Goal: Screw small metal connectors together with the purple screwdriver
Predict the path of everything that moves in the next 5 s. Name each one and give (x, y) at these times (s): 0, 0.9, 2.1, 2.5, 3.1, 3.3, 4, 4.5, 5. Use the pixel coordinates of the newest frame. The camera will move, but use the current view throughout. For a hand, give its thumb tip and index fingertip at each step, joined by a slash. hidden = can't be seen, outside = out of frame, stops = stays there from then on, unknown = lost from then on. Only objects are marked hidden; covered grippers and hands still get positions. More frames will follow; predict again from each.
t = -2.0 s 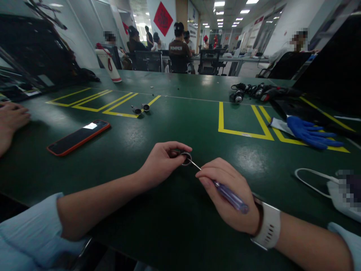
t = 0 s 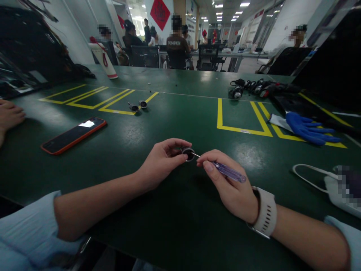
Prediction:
purple-handled screwdriver: (220, 168) (214, 181) (212, 183) (214, 184) (212, 184) (213, 184) (208, 195) (194, 198) (191, 199)
small round metal connector: (187, 154) (184, 157) (184, 157) (183, 157) (184, 157) (184, 157) (175, 145) (121, 110) (126, 109)
left hand: (192, 158)/(192, 146) (187, 156)/(193, 148) (188, 156)/(192, 149) (188, 155)/(192, 149) (188, 156)/(192, 148) (189, 157)/(193, 148) (183, 144)/(182, 138) (124, 99)/(123, 99) (129, 101)/(128, 99)
right hand: (205, 163)/(197, 166) (199, 176)/(191, 174) (199, 177)/(189, 174) (199, 178)/(191, 175) (198, 178)/(191, 176) (200, 177)/(191, 176) (194, 190)/(185, 189) (189, 199)/(179, 196) (188, 200)/(179, 198)

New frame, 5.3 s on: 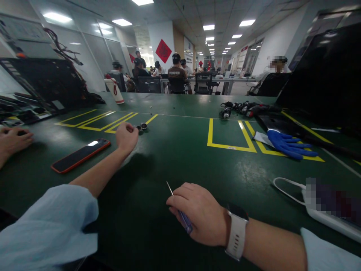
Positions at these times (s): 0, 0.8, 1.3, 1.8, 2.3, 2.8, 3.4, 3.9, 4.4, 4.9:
purple-handled screwdriver: (180, 212) (189, 213) (190, 192) (184, 204) (186, 200) (210, 169) (202, 178) (200, 173) (198, 174) (201, 176)
small round metal connector: (144, 126) (144, 126) (144, 126) (149, 121) (154, 116) (163, 141) (177, 167) stops
left hand: (137, 130)/(135, 131) (197, 254)/(206, 240) (161, 229)/(185, 226) (150, 123)/(146, 122) (160, 122)/(160, 121) (176, 140)/(172, 145) (186, 172)/(180, 171) (187, 174)/(181, 174) (188, 174)/(180, 173) (185, 172)/(180, 172)
right hand: (178, 214)/(168, 208) (179, 219)/(174, 219) (179, 192)/(173, 192) (175, 207)/(171, 208) (176, 201)/(173, 204) (202, 165)/(202, 165) (193, 176)/(191, 180) (197, 170)/(196, 175) (197, 170)/(196, 176) (195, 172)/(194, 178)

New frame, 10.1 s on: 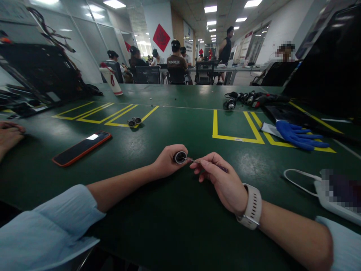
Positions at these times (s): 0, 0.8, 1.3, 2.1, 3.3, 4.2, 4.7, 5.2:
purple-handled screwdriver: (206, 164) (204, 163) (209, 166) (207, 165) (203, 173) (206, 170) stops
right hand: (201, 160)/(199, 164) (201, 161)/(200, 165) (201, 162)/(200, 165) (201, 162)/(199, 165) (195, 172)/(191, 172) (197, 168)/(194, 169) (198, 166)/(197, 168) (198, 167)/(198, 168)

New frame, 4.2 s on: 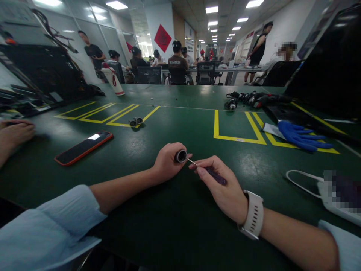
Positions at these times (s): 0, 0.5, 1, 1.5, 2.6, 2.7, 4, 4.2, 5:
purple-handled screwdriver: (208, 171) (209, 170) (209, 169) (209, 171) (211, 171) (211, 171) (208, 171) (202, 161) (203, 162)
left hand: (190, 155)/(183, 159) (191, 156)/(184, 157) (191, 157)/(183, 158) (191, 162)/(185, 159) (191, 162)/(186, 158) (191, 162)/(186, 159) (189, 165)/(185, 165) (189, 164)/(185, 164) (191, 161)/(184, 160)
right hand: (199, 168)/(196, 169) (199, 166)/(198, 168) (200, 167)/(200, 168) (200, 170)/(198, 171) (203, 167)/(201, 172) (203, 167)/(200, 172) (199, 169)/(197, 170) (204, 159)/(204, 164) (202, 161)/(202, 165)

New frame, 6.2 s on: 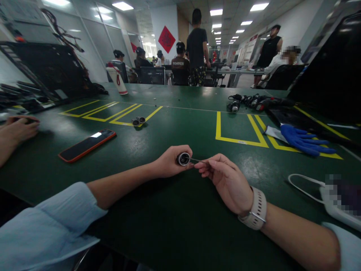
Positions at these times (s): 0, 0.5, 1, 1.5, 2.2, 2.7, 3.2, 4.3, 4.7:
purple-handled screwdriver: (208, 163) (207, 165) (208, 169) (215, 166) (199, 165) (224, 125) (242, 130) (205, 179) (212, 185)
small round metal connector: (135, 123) (135, 123) (135, 123) (135, 123) (135, 123) (135, 123) hidden (133, 126) (164, 145)
small round metal connector: (184, 159) (183, 163) (179, 158) (181, 155) (188, 160) hidden hidden (250, 132) (250, 132)
left hand: (194, 166)/(189, 162) (184, 170)/(188, 169) (187, 170)/(186, 161) (188, 167)/(190, 160) (195, 169)/(200, 153) (173, 133)/(168, 120) (146, 118)/(136, 112) (139, 129)/(135, 125) (168, 150)/(165, 141)
right hand: (209, 160)/(210, 165) (206, 163)/(207, 167) (207, 166)/(207, 171) (214, 162)/(211, 165) (192, 169)/(189, 167) (224, 125)/(221, 123) (242, 133)/(241, 129) (198, 184)/(195, 182) (203, 186)/(201, 188)

